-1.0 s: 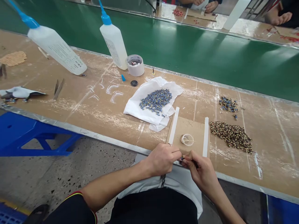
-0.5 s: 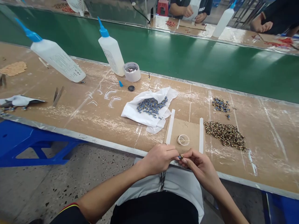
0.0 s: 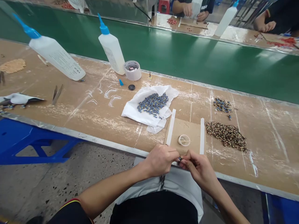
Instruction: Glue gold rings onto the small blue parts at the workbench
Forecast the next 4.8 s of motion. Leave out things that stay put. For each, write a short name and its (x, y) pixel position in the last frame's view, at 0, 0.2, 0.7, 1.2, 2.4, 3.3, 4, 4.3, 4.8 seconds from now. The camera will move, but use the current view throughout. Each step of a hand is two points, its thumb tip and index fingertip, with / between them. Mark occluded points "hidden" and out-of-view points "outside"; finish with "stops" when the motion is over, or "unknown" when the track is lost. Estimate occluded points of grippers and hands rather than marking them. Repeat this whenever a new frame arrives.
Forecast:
small blue part with gold ring: (180, 159) (180, 159) (181, 159) (178, 147) (189, 163) (186, 169) (194, 164) (227, 113) hidden
left hand: (175, 158)/(175, 162) (175, 159)/(174, 163) (178, 159)/(177, 166) (178, 149)/(172, 155) (188, 162)/(185, 173) (176, 172)/(178, 180) (164, 134)/(165, 135) (147, 114)/(147, 109) (145, 114)/(148, 114)
right hand: (184, 160)/(186, 166) (183, 160)/(186, 167) (183, 160)/(182, 164) (214, 156)/(208, 154) (193, 167)/(191, 168) (189, 171)/(193, 181) (201, 166)/(199, 171) (231, 115)/(229, 118) (234, 131)/(232, 128)

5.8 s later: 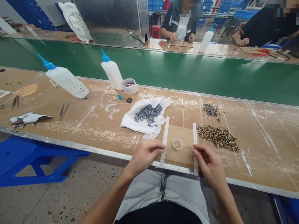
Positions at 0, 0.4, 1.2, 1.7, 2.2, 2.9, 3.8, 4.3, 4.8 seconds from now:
thin wooden glue stick: (179, 145) (179, 145) (182, 143) (182, 153) (180, 154) (181, 143) (179, 145) stops
small blue part: (165, 149) (169, 156) (173, 156) stops
small gold ring: hidden hidden hidden hidden hidden hidden hidden (205, 148) (201, 153)
left hand: (163, 150)/(167, 150) (169, 158)/(170, 157) (175, 158)/(174, 159) (176, 159)/(175, 159) (176, 158)/(175, 159) (176, 159)/(175, 159) (174, 158)/(173, 160) stops
right hand: (196, 153)/(194, 148) (183, 146)/(181, 148) (187, 140)/(186, 144) (189, 150)/(188, 151) (186, 152)/(185, 153) (188, 144)/(186, 146) (206, 145)/(206, 146) (206, 150)/(206, 149) (205, 156)/(203, 155)

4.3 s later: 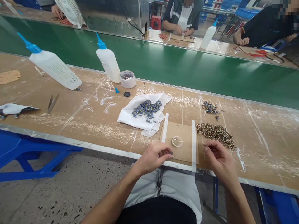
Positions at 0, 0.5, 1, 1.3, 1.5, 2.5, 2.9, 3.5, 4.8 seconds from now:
small gold ring: (204, 146) (200, 150) (191, 153) (188, 153) (182, 155) (177, 155) (177, 156) (175, 158) (178, 157)
left hand: (172, 156)/(172, 157) (172, 156)/(172, 156) (173, 157)/(173, 158) (173, 157)/(172, 158) (173, 157)/(174, 157) (174, 158)/(174, 158) (172, 155)/(172, 159) (170, 157)/(168, 162) (173, 157)/(172, 162)
right hand: (205, 148)/(205, 147) (204, 154)/(202, 152) (194, 157)/(192, 153) (192, 155)/(190, 153) (185, 157)/(185, 155) (178, 158)/(177, 157) (178, 159)/(177, 161) (176, 160)/(178, 167) (179, 159)/(178, 159)

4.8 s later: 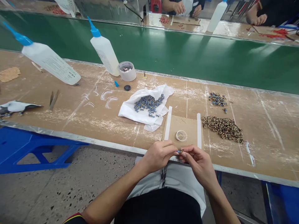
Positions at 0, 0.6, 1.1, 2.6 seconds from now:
small blue part: (178, 152) (178, 155) (179, 152) (188, 165)
small gold ring: (181, 151) (179, 153) (181, 151) (193, 165)
left hand: (176, 152)/(176, 156) (174, 153)/(172, 159) (177, 151)/(178, 156) (189, 161)/(184, 177)
right hand: (183, 153)/(182, 153) (180, 155)/(182, 161) (184, 152)/(181, 151) (195, 168)/(187, 166)

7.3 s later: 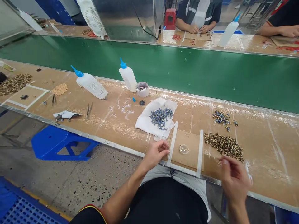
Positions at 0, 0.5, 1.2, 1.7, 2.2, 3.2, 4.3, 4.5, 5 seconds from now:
thin wooden glue stick: (185, 150) (186, 150) (186, 149) (188, 155) (187, 155) (186, 157) (186, 148) stops
small blue part: (169, 149) (174, 152) (179, 156) (181, 156) (182, 156) (182, 156) (180, 153) (180, 152) (190, 157)
small gold ring: hidden hidden hidden hidden hidden hidden (241, 158) (240, 158) (210, 161)
left hand: (170, 151)/(169, 149) (175, 153)/(175, 154) (180, 159)/(179, 157) (181, 159)/(181, 159) (182, 158)/(182, 159) (181, 159)/(182, 159) (181, 154)/(180, 154) (180, 154)/(180, 154) (191, 161)/(190, 159)
right hand: (223, 162)/(222, 157) (190, 153)/(188, 151) (189, 147)/(187, 149) (195, 154)/(192, 154) (193, 154)/(190, 154) (190, 158)/(188, 157) (245, 160)/(244, 159) (242, 158)/(242, 159) (214, 163)/(214, 161)

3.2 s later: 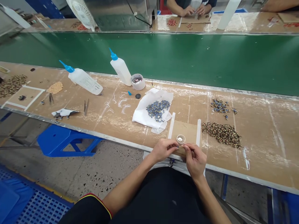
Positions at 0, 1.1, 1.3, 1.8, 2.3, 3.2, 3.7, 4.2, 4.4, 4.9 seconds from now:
thin wooden glue stick: (182, 146) (181, 138) stops
small blue part: (178, 146) (177, 143) (176, 143) (184, 146) (186, 148) (185, 154) (186, 153) (186, 151) (186, 153) (184, 156)
small gold ring: hidden (237, 145) (236, 145) (204, 148) (190, 147) (187, 154) (189, 152) (188, 151) (189, 152) (186, 156)
left hand: (178, 148)/(179, 149) (177, 144)/(176, 144) (177, 144)/(177, 144) (185, 150)/(184, 148) (185, 152)/(187, 150) (181, 151)/(182, 158) (185, 155)/(187, 156) (183, 151)/(189, 153) (182, 150)/(184, 158) (178, 154)/(180, 162)
right hand: (185, 147)/(183, 147) (241, 146)/(241, 146) (238, 145)/(238, 146) (207, 150)/(208, 149) (191, 151)/(189, 148) (189, 155)/(191, 163) (191, 155)/(189, 157) (191, 154)/(187, 151) (190, 155)/(190, 160) (188, 158)/(187, 163)

